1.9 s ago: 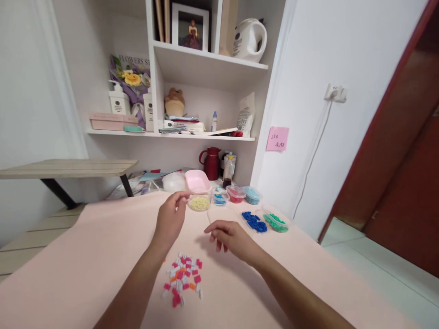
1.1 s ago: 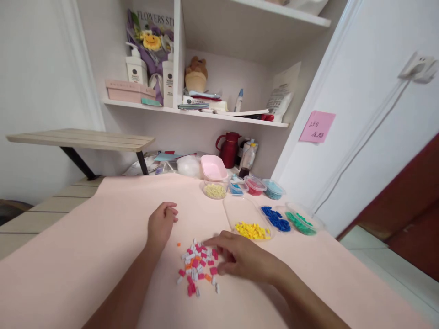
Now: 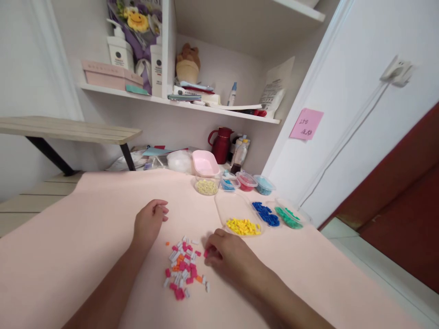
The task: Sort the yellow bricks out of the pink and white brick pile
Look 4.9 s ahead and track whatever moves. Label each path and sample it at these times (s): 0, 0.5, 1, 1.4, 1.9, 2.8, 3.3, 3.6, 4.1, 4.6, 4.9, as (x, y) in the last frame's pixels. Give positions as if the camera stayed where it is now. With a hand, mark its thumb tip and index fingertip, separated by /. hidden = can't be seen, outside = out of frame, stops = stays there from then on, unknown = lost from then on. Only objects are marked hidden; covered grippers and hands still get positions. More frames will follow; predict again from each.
pile of pink, white and orange bricks: (184, 268) (184, 268) (184, 268) (184, 268) (184, 268) (180, 271) (181, 259) (181, 249) (180, 234) (178, 236) (175, 233)
left hand: (161, 209)/(167, 205) (162, 210)/(168, 207) (163, 211)/(170, 208) (163, 211)/(171, 209) (164, 211)/(172, 209) (165, 211)/(171, 209) (162, 209)/(169, 205) (161, 209)/(168, 206) (161, 208)/(168, 205) (155, 205)/(162, 203) (148, 203)/(152, 199)
right hand: (210, 262)/(207, 258) (205, 260)/(200, 257) (205, 260)/(196, 259) (207, 255)/(197, 258) (202, 244)/(199, 246) (191, 259)/(185, 249) (166, 323)/(151, 302) (164, 269)/(151, 258) (186, 238)/(180, 215) (172, 253)/(171, 221) (156, 264)/(155, 237)

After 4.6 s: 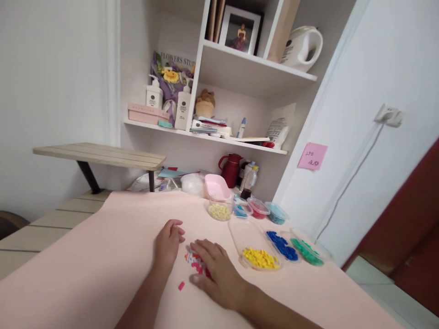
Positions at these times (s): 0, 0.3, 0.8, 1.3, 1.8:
pile of pink, white and orange bricks: (197, 262) (194, 259) (191, 252) (196, 251) (200, 248)
left hand: (177, 228)/(182, 226) (170, 225)/(173, 220) (171, 223)/(172, 217) (183, 228)/(187, 225) (190, 227)/(191, 225)
right hand: (193, 281)/(191, 246) (180, 291)/(178, 261) (190, 258)/(187, 239) (189, 262)/(194, 227) (192, 256)/(200, 222)

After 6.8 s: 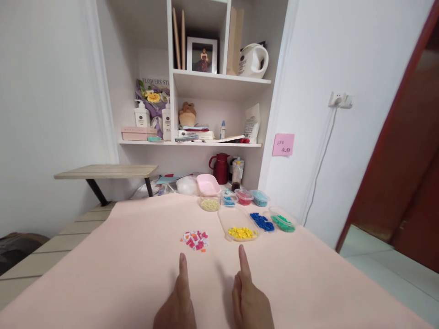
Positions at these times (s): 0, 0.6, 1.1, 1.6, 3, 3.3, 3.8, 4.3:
left hand: (181, 295)/(177, 258) (180, 290)/(179, 260) (181, 292)/(177, 258) (179, 293)/(178, 259) (178, 290)/(178, 260) (179, 291)/(179, 259) (180, 291)/(179, 258) (180, 242)/(178, 217)
right hand: (240, 280)/(243, 252) (240, 280)/(242, 252) (240, 281)/(242, 252) (240, 282)/(243, 252) (238, 282)/(241, 253) (239, 284)/(241, 252) (237, 281)/(240, 253) (267, 227)/(264, 224)

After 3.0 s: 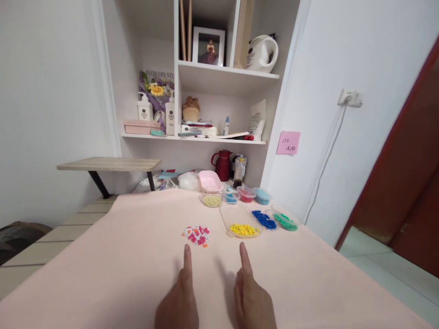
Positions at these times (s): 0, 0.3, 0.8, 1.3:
left hand: (180, 283)/(180, 254) (181, 284)/(181, 253) (182, 284)/(181, 252) (182, 236)/(181, 211)
right hand: (240, 278)/(243, 249) (241, 279)/(243, 248) (239, 277)/(242, 249) (270, 225)/(267, 221)

